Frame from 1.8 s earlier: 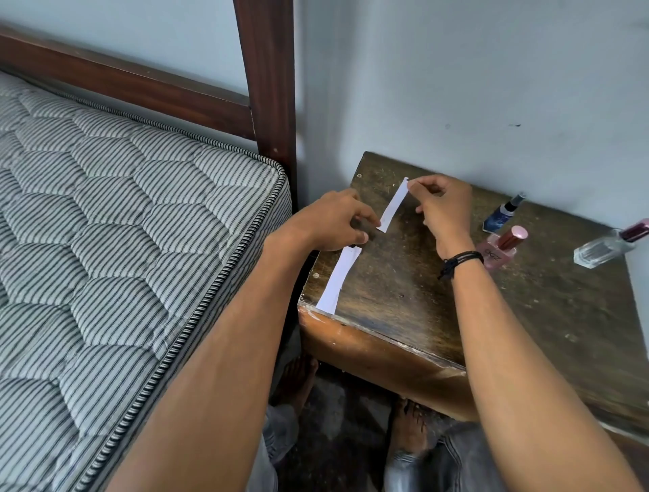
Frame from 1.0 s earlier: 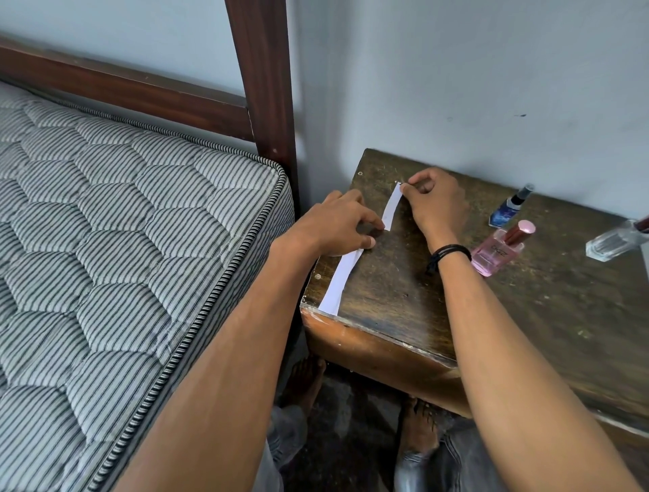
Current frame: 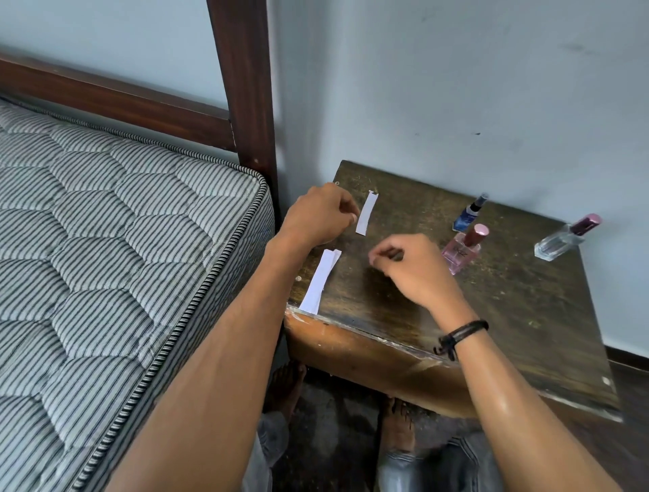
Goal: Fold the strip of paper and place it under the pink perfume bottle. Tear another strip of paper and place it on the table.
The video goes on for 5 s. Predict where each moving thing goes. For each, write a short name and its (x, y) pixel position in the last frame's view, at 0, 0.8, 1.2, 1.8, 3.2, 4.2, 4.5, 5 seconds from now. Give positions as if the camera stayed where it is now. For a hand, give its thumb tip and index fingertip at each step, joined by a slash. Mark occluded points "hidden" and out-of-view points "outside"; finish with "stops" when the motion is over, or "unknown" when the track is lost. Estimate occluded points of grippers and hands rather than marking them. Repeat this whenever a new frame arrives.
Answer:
pink perfume bottle: (463, 250) (463, 249) (428, 216) (380, 176) stops
left hand: (353, 217)/(359, 215) (414, 261)/(437, 249) (387, 232)/(409, 215) (339, 217)/(360, 182) (338, 193)/(350, 178) (316, 237)/(325, 230) (316, 264)/(330, 246) (327, 278)/(331, 250)
right hand: (371, 256)/(368, 259) (445, 264)/(456, 259) (417, 232)/(424, 224) (375, 192)/(381, 181) (404, 199)/(412, 189) (401, 250)/(385, 244) (356, 259)/(351, 257) (333, 266)/(331, 262)

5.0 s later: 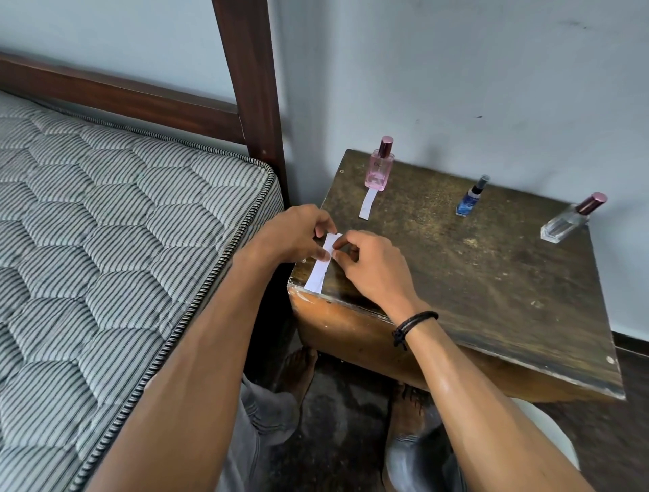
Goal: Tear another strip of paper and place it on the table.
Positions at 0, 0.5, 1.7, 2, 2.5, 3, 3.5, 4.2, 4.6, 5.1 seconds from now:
bunch of paper strips: (321, 263) (334, 263) (342, 242) (349, 238) (338, 234) (339, 238) (341, 248) (330, 252) (334, 246) (321, 245)
flat white paper strip: hidden hidden hidden hidden hidden (356, 251) (366, 226) (368, 222) (371, 227) (366, 220)
left hand: (330, 260)/(334, 234) (331, 239)/(330, 234) (331, 216)/(330, 213) (349, 219)/(341, 211) (334, 211)/(336, 202) (334, 214)/(337, 205) (332, 227)/(343, 214) (332, 227)/(346, 218) (341, 227)/(351, 212) (337, 223)/(342, 219)
right hand: (335, 249)/(334, 245) (345, 249)/(344, 246) (337, 242)/(340, 242) (347, 236)/(348, 241) (333, 238)/(340, 230) (343, 237)/(348, 228) (368, 221)/(365, 215) (369, 223)/(377, 200) (359, 226)/(367, 214) (371, 224)/(373, 209)

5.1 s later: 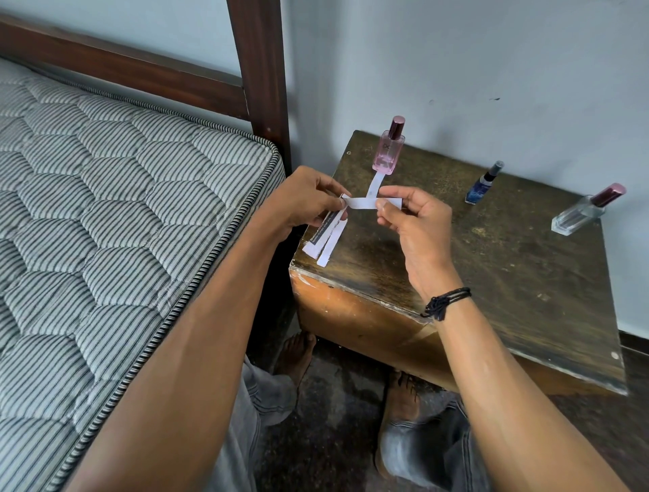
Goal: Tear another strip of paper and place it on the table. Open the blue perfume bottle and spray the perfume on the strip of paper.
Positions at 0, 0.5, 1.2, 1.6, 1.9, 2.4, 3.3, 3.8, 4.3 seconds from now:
bunch of paper strips: (326, 227) (321, 233) (341, 230) (342, 242) (345, 246) (352, 242) (368, 235) stops
flat white paper strip: (373, 203) (379, 205) (424, 196) (449, 224) (433, 248) (438, 258) stops
left hand: (343, 205)/(348, 202) (341, 210)/(342, 211) (347, 208)/(347, 205) (342, 222)/(343, 217) (341, 220)/(337, 213) (409, 238)/(413, 233) (416, 230)/(429, 236) (413, 224)/(425, 225) (408, 216)/(420, 215)
right hand: (378, 207)/(381, 192) (389, 203)/(395, 190) (436, 196)/(442, 188) (458, 220)/(465, 214) (448, 241)/(456, 243) (457, 239)/(458, 262) (456, 247)/(457, 251) (474, 193)/(497, 184) (469, 187)/(482, 181)

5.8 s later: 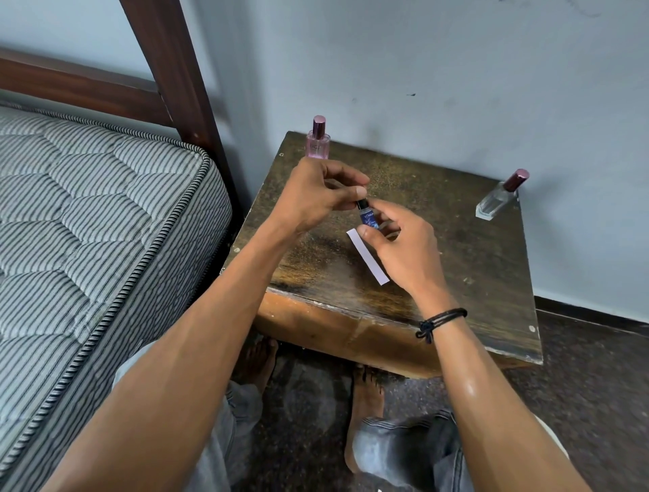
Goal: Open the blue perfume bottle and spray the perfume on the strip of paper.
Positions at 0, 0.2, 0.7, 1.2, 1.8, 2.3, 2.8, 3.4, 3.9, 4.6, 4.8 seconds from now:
flat white paper strip: (367, 257) (367, 257) (367, 257) (367, 257) (367, 257) (367, 257) (372, 254) (372, 249) (362, 238) (353, 236) (354, 234)
blue perfume bottle: (368, 216) (369, 218) (368, 217) (387, 225) (398, 198) (402, 199) (398, 202) (399, 223) (383, 242) (375, 249) (375, 249)
small clear bottle cap: (360, 197) (360, 198) (360, 193) (307, 142) (324, 221) (330, 224) stops
left hand: (362, 194)/(363, 184) (359, 197)/(361, 186) (359, 194)/(360, 175) (310, 147)/(308, 133) (326, 222)/(336, 216) (349, 231)/(350, 220) (352, 236)/(360, 227) (352, 220)/(361, 224) (350, 206)/(357, 205) (347, 212)/(353, 209) (348, 213)/(353, 210)
right hand: (360, 225)/(367, 196) (361, 228)/(367, 199) (362, 227)/(366, 199) (377, 236)/(385, 212) (388, 203)/(402, 184) (389, 204)/(408, 176) (389, 206)/(410, 166) (388, 225)/(399, 181) (374, 248)/(369, 211) (365, 244)/(357, 233) (367, 241)/(359, 231)

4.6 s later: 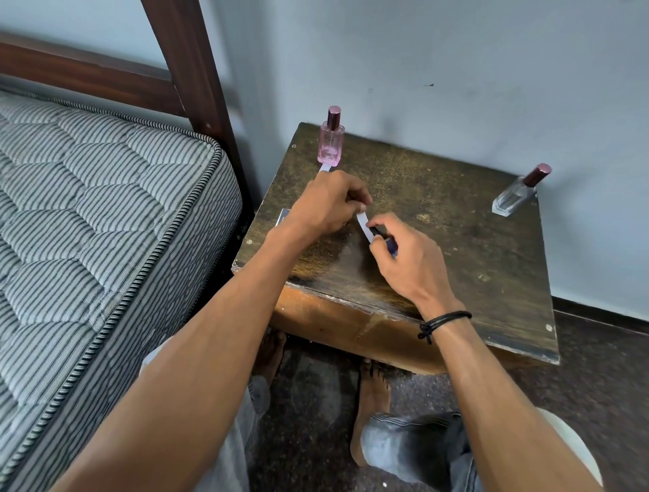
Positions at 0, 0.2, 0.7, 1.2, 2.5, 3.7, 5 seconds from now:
blue perfume bottle: (389, 243) (390, 243) (388, 243) (398, 237) (387, 247) (387, 245) (403, 217)
right hand: (379, 238)/(370, 227) (381, 235)/(373, 225) (378, 239)/(372, 232) (389, 233)/(379, 222) (375, 243)/(373, 237) (374, 242)/(374, 227) (404, 219)/(401, 208)

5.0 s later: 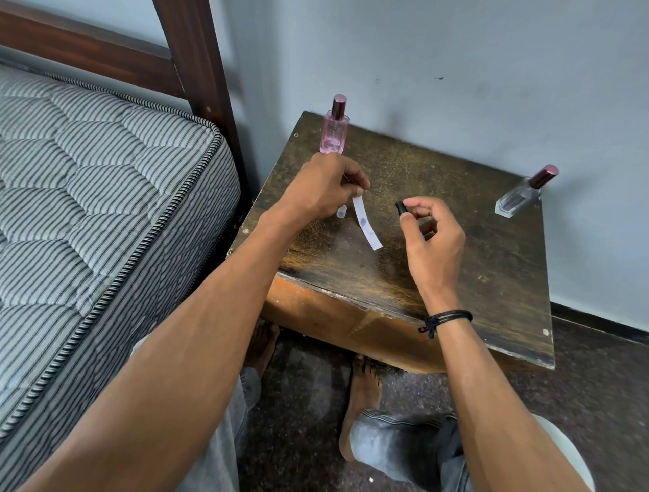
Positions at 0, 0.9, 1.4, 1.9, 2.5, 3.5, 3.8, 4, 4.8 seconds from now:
blue perfume bottle: (405, 213) (401, 227) (399, 228) (398, 225) (394, 225) (392, 226) (399, 239) (409, 240) (429, 246)
small clear bottle cap: (342, 211) hidden hidden (342, 211) (392, 172) (397, 197) hidden hidden hidden
left hand: (358, 190)/(366, 186) (361, 210)/(362, 208) (361, 209)/(363, 205) (348, 221)/(355, 202) (392, 175)/(392, 164) (395, 200)/(398, 187) (385, 229)/(393, 222) (391, 229)/(402, 229) (427, 230)/(432, 213)
right hand: (405, 215)/(404, 204) (401, 213)/(400, 198) (399, 214)/(399, 200) (399, 211)/(404, 193) (392, 214)/(404, 193) (389, 216)/(405, 203) (400, 214)/(416, 211) (418, 209)/(432, 212) (440, 212)/(451, 204)

